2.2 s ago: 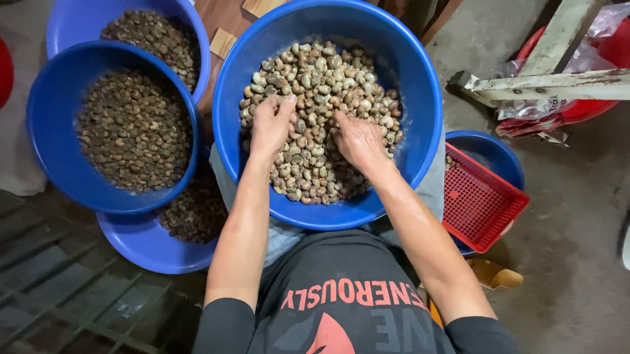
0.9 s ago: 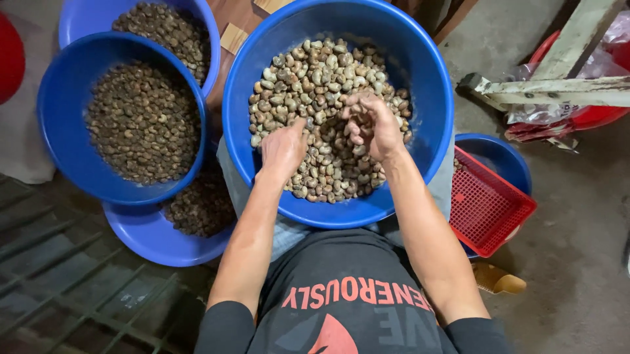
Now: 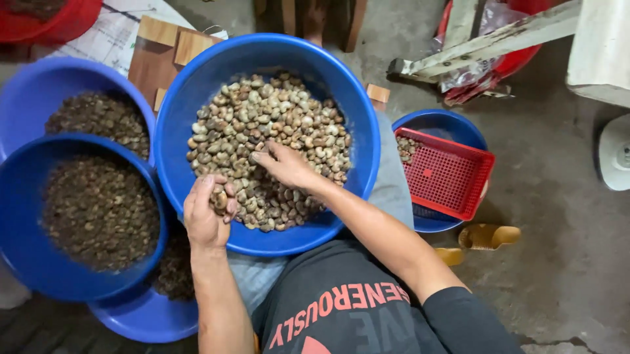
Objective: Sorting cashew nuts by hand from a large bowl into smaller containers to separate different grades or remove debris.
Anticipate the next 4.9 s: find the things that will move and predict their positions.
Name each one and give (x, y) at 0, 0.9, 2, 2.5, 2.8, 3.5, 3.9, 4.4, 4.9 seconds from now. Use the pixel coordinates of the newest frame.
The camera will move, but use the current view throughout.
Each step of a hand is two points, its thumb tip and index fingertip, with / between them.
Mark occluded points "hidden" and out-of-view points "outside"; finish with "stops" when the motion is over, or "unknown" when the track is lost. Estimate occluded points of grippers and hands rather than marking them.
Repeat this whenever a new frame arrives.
handful of cashew nuts: (220, 199) (420, 152) hidden hidden hidden hidden hidden hidden hidden
left hand: (207, 177)/(220, 178) (239, 206)/(229, 195) (256, 194)/(256, 190) (244, 176)/(239, 170) (239, 176)/(241, 167) (263, 184)/(256, 182) (224, 172)/(234, 177) (248, 191)/(244, 190) (231, 180)/(243, 176)
right hand: (257, 157)/(267, 161) (433, 132)/(417, 137) (287, 189)/(281, 181) (295, 155)/(294, 162) (277, 175)/(281, 169) (278, 149)/(282, 155) (270, 174)/(289, 175) (286, 139)/(286, 148) (290, 195)/(280, 182)

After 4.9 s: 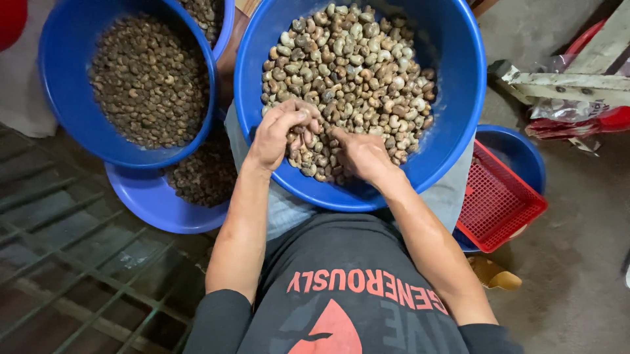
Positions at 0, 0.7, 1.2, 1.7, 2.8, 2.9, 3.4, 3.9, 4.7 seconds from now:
handful of cashew nuts: hidden hidden (310, 141) (346, 150) (484, 175) hidden hidden hidden hidden
left hand: (305, 112)/(316, 113) (329, 137)/(329, 126) (319, 118)/(322, 115) (365, 150)/(368, 142) (330, 170)/(330, 159) (332, 171)/(331, 161) (325, 166)/(323, 158) (325, 146)/(334, 140) (328, 176)/(323, 166)
right hand: (343, 154)/(340, 137) (361, 119)/(364, 122) (346, 139)/(351, 135) (363, 117)/(339, 128) (528, 180)/(531, 178) (520, 162)/(524, 155) (353, 161)/(355, 152) (345, 164)/(347, 159) (348, 164)/(346, 162)

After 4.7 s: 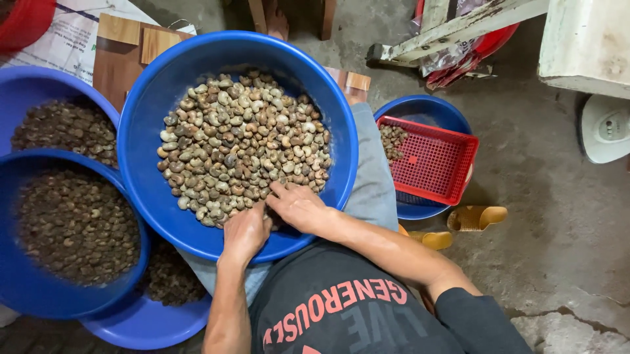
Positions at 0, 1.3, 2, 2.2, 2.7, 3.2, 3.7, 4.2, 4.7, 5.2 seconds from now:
left hand: (268, 222)/(261, 214) (275, 220)/(265, 220) (267, 204)/(260, 201) (271, 203)/(262, 197) (278, 203)/(272, 198) (236, 202)/(248, 204) (266, 192)/(261, 190) (276, 178)/(271, 175) (267, 193)/(258, 189) (233, 187)/(237, 183)
right hand: (276, 203)/(275, 202) (282, 195)/(282, 191) (275, 174)/(282, 187) (285, 190)/(289, 184) (293, 192)/(292, 193) (283, 194)/(287, 191) (281, 173)/(290, 170) (285, 168)/(289, 170) (277, 161)/(277, 155) (271, 166)/(270, 164)

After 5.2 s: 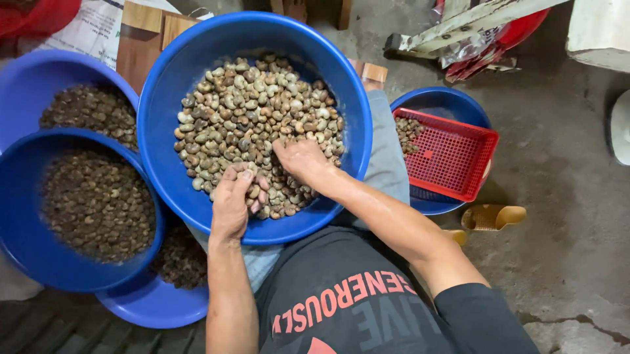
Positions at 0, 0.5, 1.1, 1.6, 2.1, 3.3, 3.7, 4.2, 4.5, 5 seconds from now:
handful of cashew nuts: (253, 190) (279, 181) (397, 137) (411, 143) hidden hidden hidden hidden hidden hidden
left hand: (245, 171)/(249, 167) (282, 174)/(280, 165) (262, 173)/(256, 162) (271, 183)/(262, 179) (232, 168)/(241, 165) (231, 154)/(235, 163) (253, 174)/(245, 167) (258, 176)/(250, 171) (263, 181)/(255, 177) (263, 192)/(258, 188)
right hand: (283, 154)/(283, 151) (276, 142)/(261, 158) (403, 111)/(382, 121) (436, 133)/(450, 136) (292, 145)/(284, 137) (271, 159)/(267, 154) (279, 158)/(279, 155) (273, 151)/(270, 136) (271, 137)/(274, 149) (279, 169)/(271, 159)

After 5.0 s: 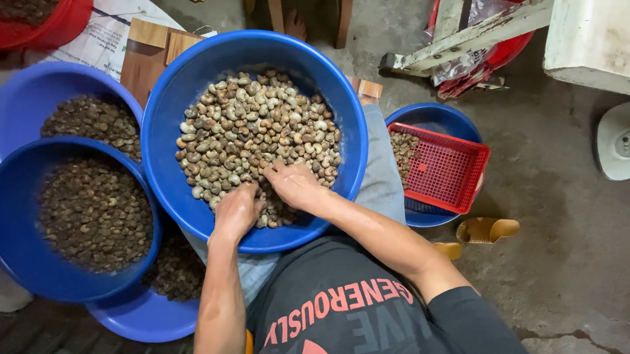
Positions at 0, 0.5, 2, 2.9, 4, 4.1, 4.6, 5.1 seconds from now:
left hand: (261, 203)/(256, 199) (257, 194)/(253, 191) (267, 197)/(262, 193) (274, 202)/(265, 192) (260, 187)/(268, 183) (266, 189)/(268, 187) (284, 196)/(279, 190) (251, 184)/(264, 179)
right hand: (277, 180)/(269, 171) (279, 182)/(273, 174) (285, 185)/(277, 173) (286, 184)/(289, 176) (295, 185)/(297, 180) (291, 175)/(299, 176) (298, 164)/(302, 163) (292, 162)/(297, 168)

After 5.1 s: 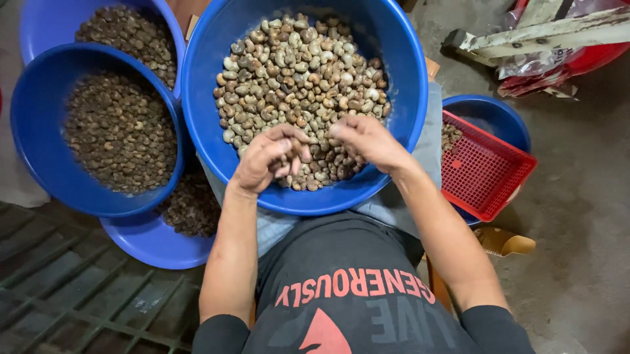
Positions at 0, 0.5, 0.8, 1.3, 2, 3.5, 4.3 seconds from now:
handful of cashew nuts: hidden (350, 125) (352, 127) (355, 129) (358, 132) (452, 149) hidden
left hand: (293, 140)/(306, 138) (306, 133)/(300, 125) (306, 132)/(300, 131) (279, 107)/(282, 111) (332, 141)/(338, 136) unknown
right hand: (338, 127)/(340, 135) (350, 89)/(341, 113) (327, 124)/(328, 113) (319, 127)/(315, 124) (372, 95)/(349, 108) (470, 133)/(473, 133) (428, 101)/(445, 81)

